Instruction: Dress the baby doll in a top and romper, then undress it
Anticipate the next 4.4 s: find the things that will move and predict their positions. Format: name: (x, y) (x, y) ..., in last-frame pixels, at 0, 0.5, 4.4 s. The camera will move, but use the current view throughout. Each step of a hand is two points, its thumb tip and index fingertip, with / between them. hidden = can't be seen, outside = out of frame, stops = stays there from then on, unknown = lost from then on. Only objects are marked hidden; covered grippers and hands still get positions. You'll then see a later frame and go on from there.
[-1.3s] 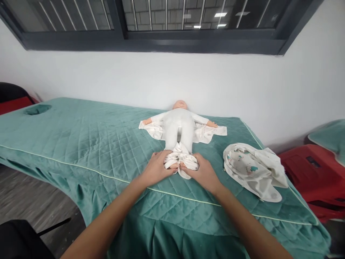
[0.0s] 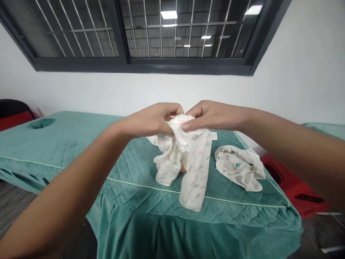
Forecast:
white baby pants with faint print: (186, 153) (156, 160) (152, 152)
white baby top with faint print: (213, 136) hidden (172, 137)
left hand: (179, 132)/(180, 123) (152, 133)/(143, 137) (155, 162)/(156, 153)
right hand: (181, 128)/(186, 132) (187, 134)/(198, 132) (173, 132)/(177, 130)

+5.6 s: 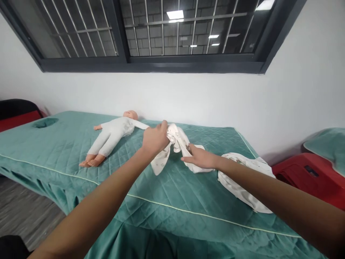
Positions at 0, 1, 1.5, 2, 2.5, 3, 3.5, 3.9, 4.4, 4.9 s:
white baby pants with faint print: (164, 150) (109, 155) outside outside outside stops
white baby top with faint print: (194, 157) (115, 177) outside hidden hidden hidden hidden hidden hidden hidden
white baby top with teal-print sleeves: (256, 198) (256, 198) (256, 198) (256, 198) (256, 198) (267, 177) (213, 164) (187, 167) (169, 163) (171, 163)
white baby pants with teal print: (243, 164) (243, 164) (243, 164) (243, 164) (243, 164) (231, 167) (185, 150) (165, 142) (180, 141) (190, 145)
left hand: (164, 134)/(165, 130) (102, 159)/(96, 146) outside outside (103, 217)/(110, 205) (175, 160)/(178, 156) (175, 155)/(174, 149) (160, 147)/(162, 145) (151, 147)/(159, 144) (150, 146)/(157, 143)
right hand: (181, 157)/(184, 149) (163, 169)/(157, 157) (175, 165)/(173, 163) (175, 165)/(173, 163) (171, 189)/(168, 177) (227, 183)/(229, 167) (188, 157)/(186, 151) (163, 151)/(167, 138) (184, 138)/(181, 134) (193, 135)/(189, 131)

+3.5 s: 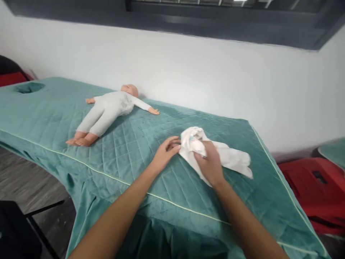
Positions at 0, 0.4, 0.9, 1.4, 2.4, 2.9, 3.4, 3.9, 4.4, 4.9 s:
white baby top with teal-print sleeves: (216, 157) (179, 146) (164, 142) (166, 142) (168, 144) (174, 145) (169, 142) (161, 131) (171, 160) (175, 159)
white baby pants with teal print: (195, 142) (171, 129) (189, 130) (201, 136) (204, 137) (266, 170) (264, 180) stops
left hand: (181, 145)/(180, 138) (163, 134)/(166, 131) (153, 132)/(162, 129) (151, 131)/(161, 128) (154, 131)/(162, 128) (156, 132)/(164, 129) (162, 122)/(162, 122) (153, 102)/(163, 99) (135, 103)/(137, 105) (170, 142)/(173, 140)
right hand: (196, 149)/(194, 142) (167, 139)/(173, 124) (194, 127)/(191, 121) (207, 124)/(203, 119) (214, 126)/(211, 121) (264, 180)/(266, 169) (209, 162)/(215, 146) (197, 114)/(191, 110) (257, 131)/(240, 124) (186, 150)/(185, 141)

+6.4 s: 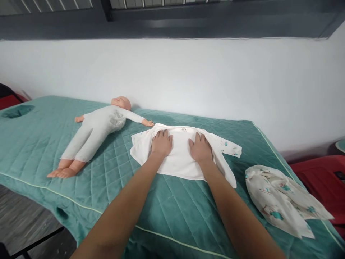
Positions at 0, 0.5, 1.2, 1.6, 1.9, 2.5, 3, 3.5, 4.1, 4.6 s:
left hand: (171, 135)/(167, 130) (169, 141)/(165, 138) (168, 146)/(166, 141) (173, 133)/(171, 126) (176, 132)/(172, 126) (179, 130)/(175, 125) (179, 132)/(173, 126) (177, 145)/(173, 136) (155, 149)/(153, 140) (145, 138)/(146, 134)
right hand: (191, 139)/(198, 133) (190, 147)/(197, 140) (188, 154)/(196, 144) (190, 136)/(198, 128) (191, 136)/(199, 129) (191, 132)/(199, 128) (188, 138)/(198, 132) (184, 155)/(194, 146) (175, 201)/(187, 179) (207, 158)/(218, 145)

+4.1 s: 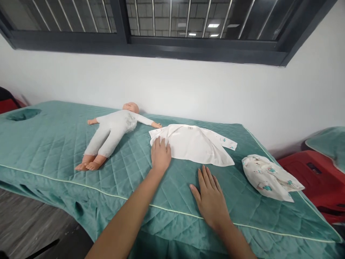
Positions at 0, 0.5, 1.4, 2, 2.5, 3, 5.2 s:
baby doll: (116, 124) (116, 124) (116, 124) (116, 124) (116, 124) (116, 124) (126, 123)
white baby top with teal-print sleeves: (190, 144) (189, 144) (189, 147) (191, 143) (186, 144) (185, 142) (215, 150)
left hand: (169, 145)/(165, 139) (157, 138)/(157, 134) unknown
right hand: (191, 185)/(198, 169) (214, 150)/(220, 140) (237, 140)/(239, 137) (201, 137)/(202, 131) (192, 134)/(200, 131) (194, 139)/(201, 134) (129, 101)/(139, 104)

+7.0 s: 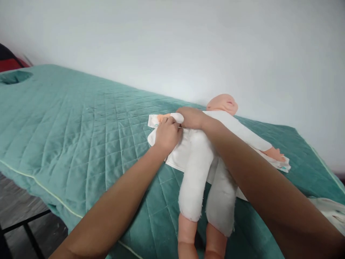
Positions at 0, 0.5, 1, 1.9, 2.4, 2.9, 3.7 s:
baby doll: (213, 137) (212, 139) (214, 141) (220, 140) (216, 144) (222, 142) (216, 136)
white baby top with teal-print sleeves: (181, 150) (177, 151) (176, 146) (179, 149) (180, 143) (185, 142) (196, 142)
left hand: (180, 128)/(180, 128) (181, 126)/(178, 124) (174, 119)/(175, 120) (181, 119)/(182, 124) (168, 120)/(166, 120) (173, 122)/(170, 122) (210, 111)/(212, 107)
right hand: (179, 124)/(178, 119) (181, 119)/(184, 115) (184, 118)/(191, 117) (183, 122)/(192, 124) (194, 119)/(195, 113) (259, 137)/(252, 139) (247, 134)/(246, 126)

